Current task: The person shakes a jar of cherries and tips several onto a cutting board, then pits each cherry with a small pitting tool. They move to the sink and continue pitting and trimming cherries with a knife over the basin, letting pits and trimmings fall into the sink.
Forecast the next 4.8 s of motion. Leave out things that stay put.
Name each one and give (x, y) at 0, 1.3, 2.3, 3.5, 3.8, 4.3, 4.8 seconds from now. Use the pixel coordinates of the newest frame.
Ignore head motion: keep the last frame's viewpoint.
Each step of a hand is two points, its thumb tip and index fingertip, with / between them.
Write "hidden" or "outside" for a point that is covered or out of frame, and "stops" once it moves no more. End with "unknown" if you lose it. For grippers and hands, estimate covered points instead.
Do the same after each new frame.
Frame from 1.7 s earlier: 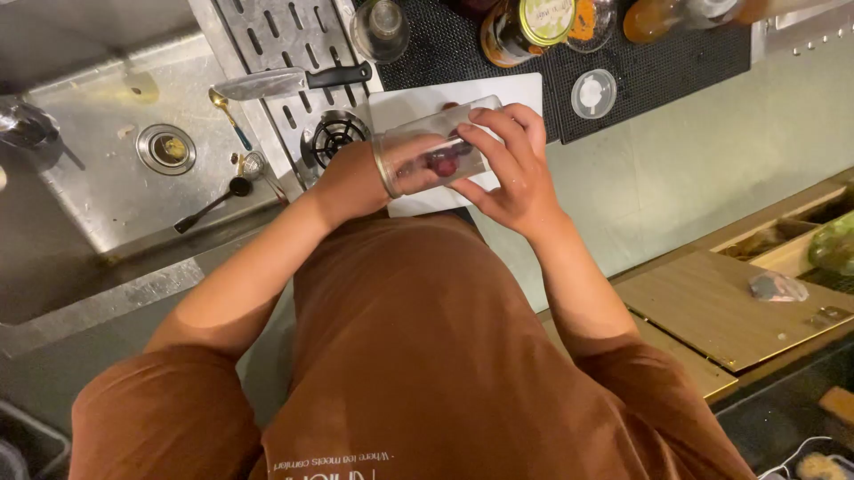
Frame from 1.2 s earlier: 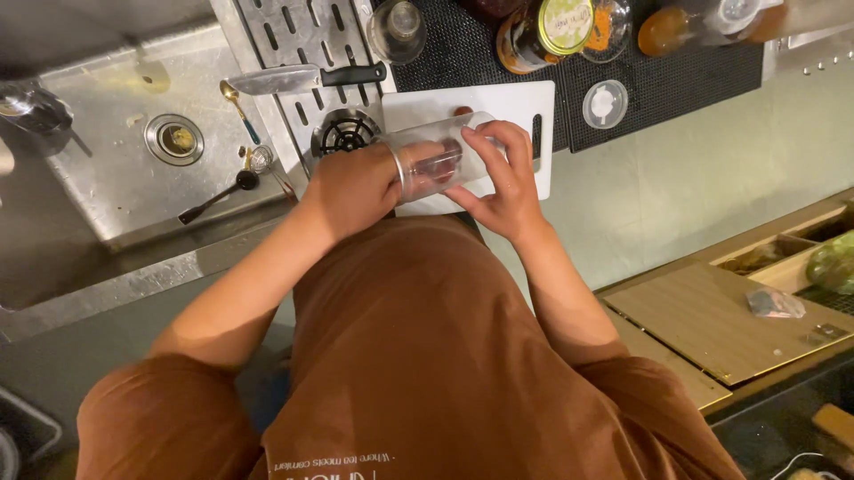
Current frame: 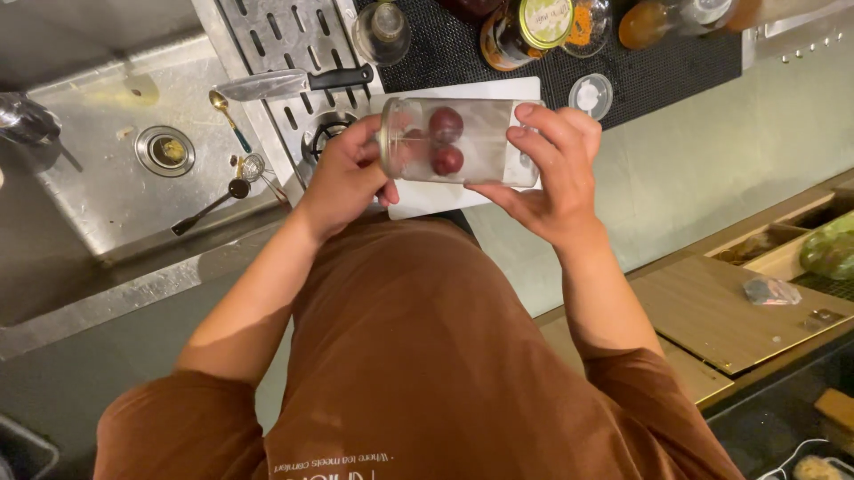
clear plastic jar: (460, 141) (447, 165) (513, 133) stops
dark red cherry: (447, 160) (377, 172) (408, 185) hidden hidden hidden hidden
dark red cherry: (446, 125) (416, 148) (468, 157) (376, 147) (163, 187) hidden hidden
left hand: (405, 155)/(410, 123) (433, 170)/(408, 126) (476, 184)/(465, 132) (382, 172)/(360, 130) (165, 183)/(165, 178) (5, 176)/(26, 188) (491, 194)/(465, 100)
right hand: (470, 179)/(513, 131) (429, 199)/(458, 133) (520, 166)/(541, 159) (398, 157)/(389, 138) (366, 213)/(352, 198) (473, 216)/(462, 230) (555, 118)/(612, 81)

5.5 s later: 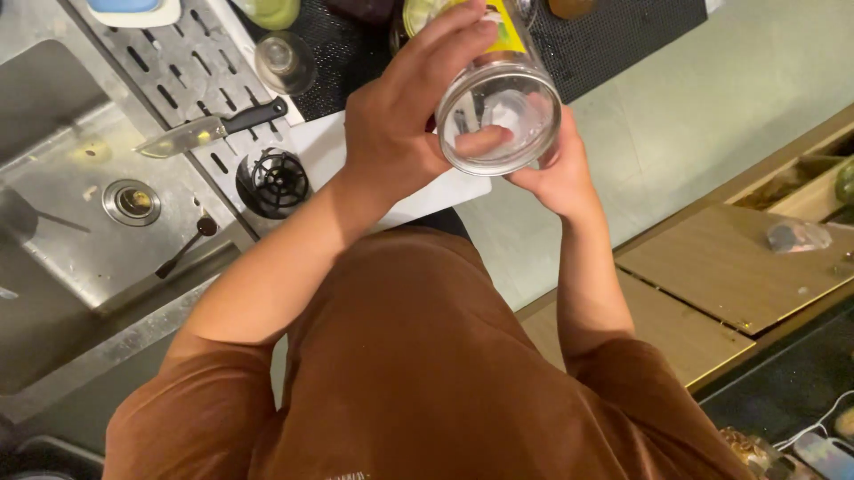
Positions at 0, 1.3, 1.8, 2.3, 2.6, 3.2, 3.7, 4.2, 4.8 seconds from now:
clear plastic jar: (494, 91) (247, 305) (269, 274) (282, 246) (253, 112) (221, 59) (179, 38) stops
round clear plastic lid: (514, 120) (242, 280) (258, 257) (265, 245) (239, 105) (214, 49) (162, 30) stops
brownish-red cherry: (382, 134) (382, 134) (382, 134) (382, 134) (382, 134) hidden hidden (279, 214) hidden
dark red cherry: (370, 173) (370, 173) (370, 173) (370, 173) hidden hidden hidden (262, 196) hidden
dark red cherry: (381, 185) (381, 185) (381, 185) hidden hidden hidden hidden (296, 219) hidden
dark red cherry: hidden hidden (192, 268) (174, 251) hidden hidden hidden hidden hidden
left hand: (504, 126)/(479, 38) (201, 345)/(236, 285) (214, 324)/(244, 253) (212, 316)/(218, 251) (228, 167)/(184, 120) (220, 95)/(123, 36) (186, 169)/(174, 168) outside outside
right hand: (501, 169)/(531, 96) (209, 330)/(157, 302) (216, 336)/(137, 293) (217, 325)/(142, 300) (161, 188)/(94, 134) (303, 127)/(313, 77) (380, 139)/(392, 115) (254, 184)/(244, 183) outside

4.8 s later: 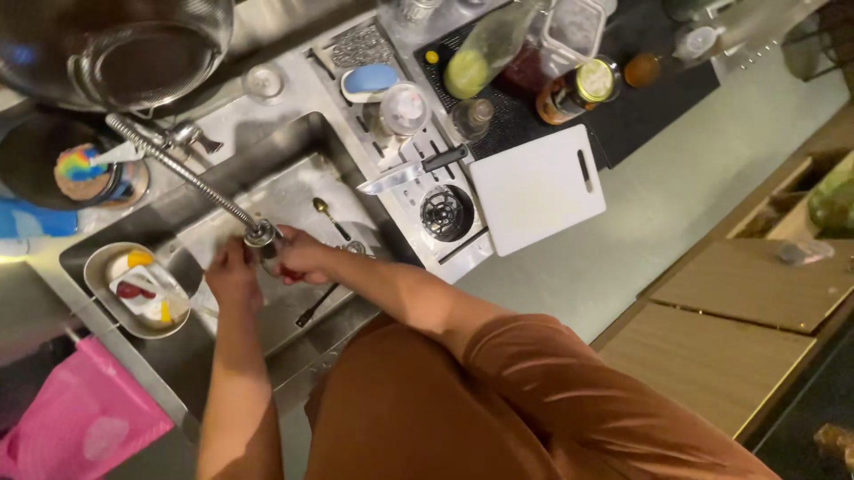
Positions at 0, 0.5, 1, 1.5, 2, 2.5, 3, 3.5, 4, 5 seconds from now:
dark red cherry: hidden hidden hidden hidden (559, 188) (595, 173) (600, 167) stops
metal pitting tool: hidden hidden hidden hidden hidden hidden hidden hidden (675, 151) (715, 180)
white cutting board: (538, 189) (538, 189) (538, 189) (538, 189) (538, 189) (538, 189) (538, 189) (538, 189) (538, 189) (556, 203)
left hand: (235, 238)/(242, 238) (254, 256)/(269, 265) (249, 320)/(248, 308) (363, 279)/(360, 272) (570, 189)/(560, 177) (602, 186)/(603, 167) (618, 198)/(609, 161) (695, 166)/(691, 160) outside (646, 175)/(643, 167)
right hand: (268, 251)/(262, 234) (268, 243)/(266, 240) (158, 127)/(168, 149) (435, 216)/(425, 215) (591, 184)/(585, 162) (655, 181)/(656, 149) (678, 107)/(679, 94) (653, 99)/(650, 86) (690, 161)/(686, 171) (732, 189)/(732, 205)

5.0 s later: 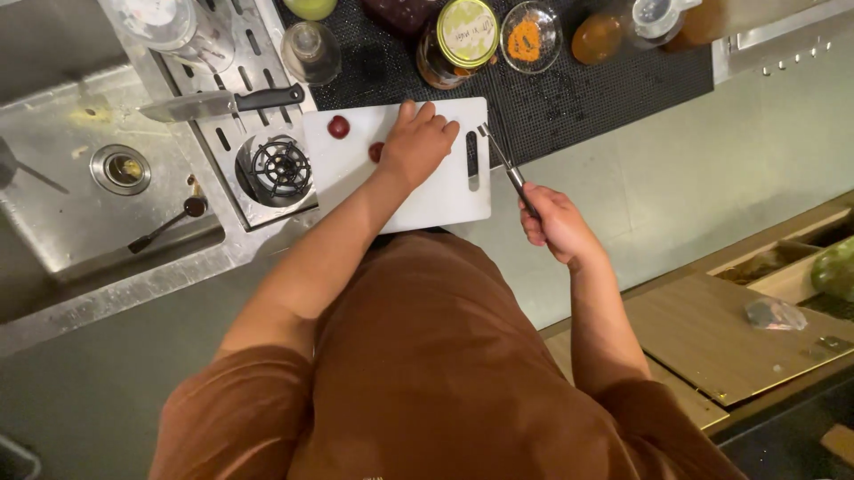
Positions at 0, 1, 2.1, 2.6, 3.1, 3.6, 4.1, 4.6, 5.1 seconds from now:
dark red cherry: hidden (419, 170) (425, 177) (428, 177) (430, 178) (432, 178) (432, 176) (395, 168) (237, 184)
metal pitting tool: (511, 171) (511, 184) (462, 179) (460, 175) (462, 178) (453, 169) (449, 175) (448, 182) (281, 210)
left hand: (445, 148)/(444, 136) (423, 187)/(420, 160) (426, 191)/(423, 162) (433, 191)/(426, 162) (435, 191)/(428, 161) (435, 188)/(427, 162) (438, 188)/(430, 162) (377, 177)/(372, 162) (215, 182)/(248, 171)
right hand: (528, 186)/(524, 207) (482, 199)/(495, 210) (476, 188)/(469, 172) (474, 186)/(471, 170) (475, 188)/(474, 175) (458, 173)/(474, 174) (454, 184)/(474, 183) (453, 203)/(459, 192) (297, 202)/(291, 227)

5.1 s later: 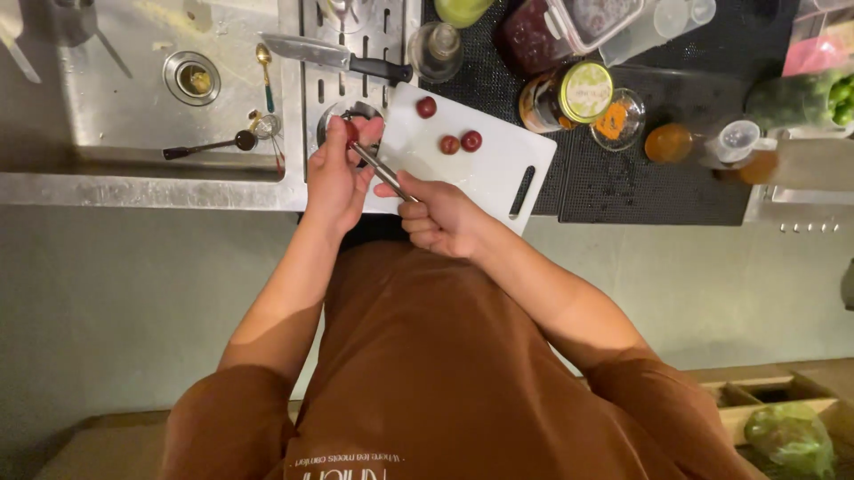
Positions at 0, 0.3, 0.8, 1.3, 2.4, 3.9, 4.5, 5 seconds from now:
dark red cherry: (471, 140) (471, 140) (471, 140) (471, 140) (522, 133) (459, 177) stops
dark red cherry: (348, 132) (258, 127) (110, 109) (301, 132) (514, 175) stops
metal pitting tool: (383, 172) (282, 138) (241, 129) (423, 131) (557, 194) (501, 181) (495, 187) (479, 179)
left hand: (333, 122)/(361, 124) (232, 110)/(269, 113) (74, 88)/(120, 97) (308, 145)/(301, 103) (507, 149)/(518, 122) (463, 195)/(462, 169) stops
right hand: (401, 170)/(384, 191) (296, 158)/(301, 153) (259, 154)/(266, 154) (443, 155)/(435, 148) (565, 219)/(560, 216) (509, 192)/(508, 179) (497, 195)/(506, 199) (483, 180)/(517, 200)

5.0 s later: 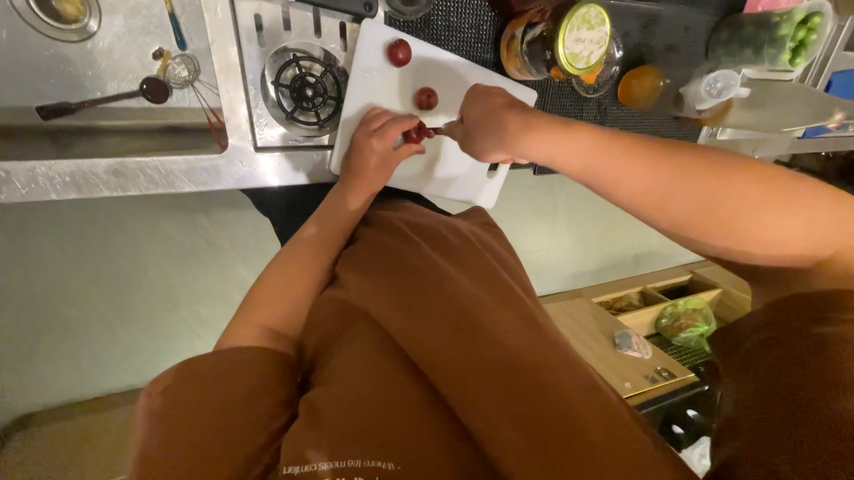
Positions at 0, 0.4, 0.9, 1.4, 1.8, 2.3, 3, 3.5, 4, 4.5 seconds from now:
brownish-red cherry: (426, 99) (426, 99) (426, 99) (426, 99) (426, 99) (423, 104) (420, 110) (410, 101) (409, 113) (402, 111)
dark red cherry: (414, 132) (415, 133) (418, 134) (417, 124) (390, 119) (467, 84) (457, 93) stops
metal pitting tool: (440, 131) (442, 134) (444, 138) (462, 140) (492, 139) (488, 168) (489, 149) (488, 137) (476, 134) (471, 129)
left hand: (420, 151)/(415, 120) (422, 150)/(416, 119) (418, 152)/(422, 121) (411, 136)/(420, 114) (389, 132)/(388, 106) (460, 103)/(479, 58) (410, 122)/(420, 98) (411, 116)/(402, 82) (407, 126)/(410, 98) (402, 124)/(403, 101)
right hand: (445, 133)/(482, 153) (453, 143)/(449, 142) (467, 157)/(461, 133) (467, 155)/(467, 152) (505, 156)/(500, 152) (500, 183)/(494, 183) (498, 169)/(505, 156) (497, 156)/(502, 143) (486, 153)/(489, 140) (481, 146)/(487, 135)

